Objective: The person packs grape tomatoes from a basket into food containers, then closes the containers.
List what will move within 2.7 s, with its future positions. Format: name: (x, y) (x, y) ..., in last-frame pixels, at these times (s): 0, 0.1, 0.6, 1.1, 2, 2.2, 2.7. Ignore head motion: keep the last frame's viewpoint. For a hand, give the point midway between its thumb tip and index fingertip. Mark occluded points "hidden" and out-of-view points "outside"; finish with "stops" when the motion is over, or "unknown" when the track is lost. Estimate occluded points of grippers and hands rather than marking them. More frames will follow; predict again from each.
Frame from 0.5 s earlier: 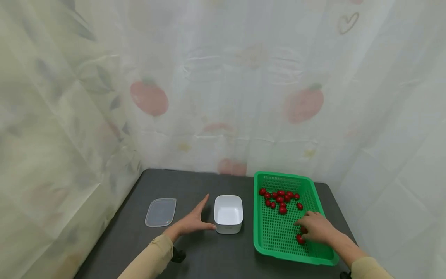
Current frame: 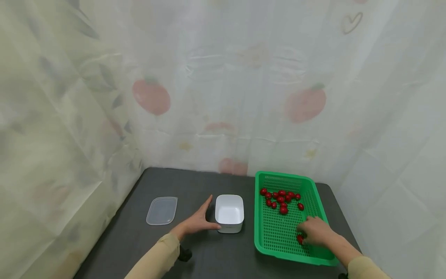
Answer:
red grape tomato: (301, 240) (301, 240) (301, 241) (300, 240) (297, 241) (297, 240) (284, 214)
right hand: (296, 241) (296, 242) (298, 242) (298, 243) (293, 242) (293, 241) (279, 216)

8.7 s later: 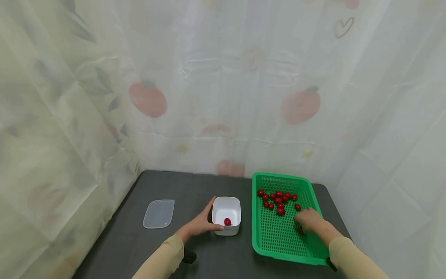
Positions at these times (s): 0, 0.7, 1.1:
red grape tomato: (302, 230) (302, 228) (293, 217)
right hand: (299, 230) (297, 228) (289, 218)

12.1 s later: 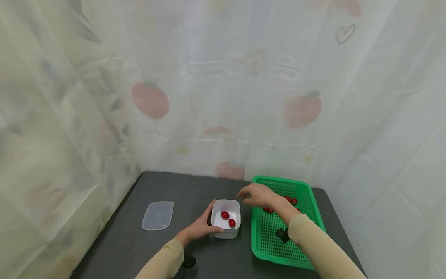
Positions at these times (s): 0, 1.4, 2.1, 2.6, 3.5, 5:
small red grape tomato: (270, 211) (270, 211) (270, 211) (272, 216) (271, 222) (249, 197)
right hand: (235, 201) (268, 205) (266, 211) (268, 217) (267, 224) (243, 199)

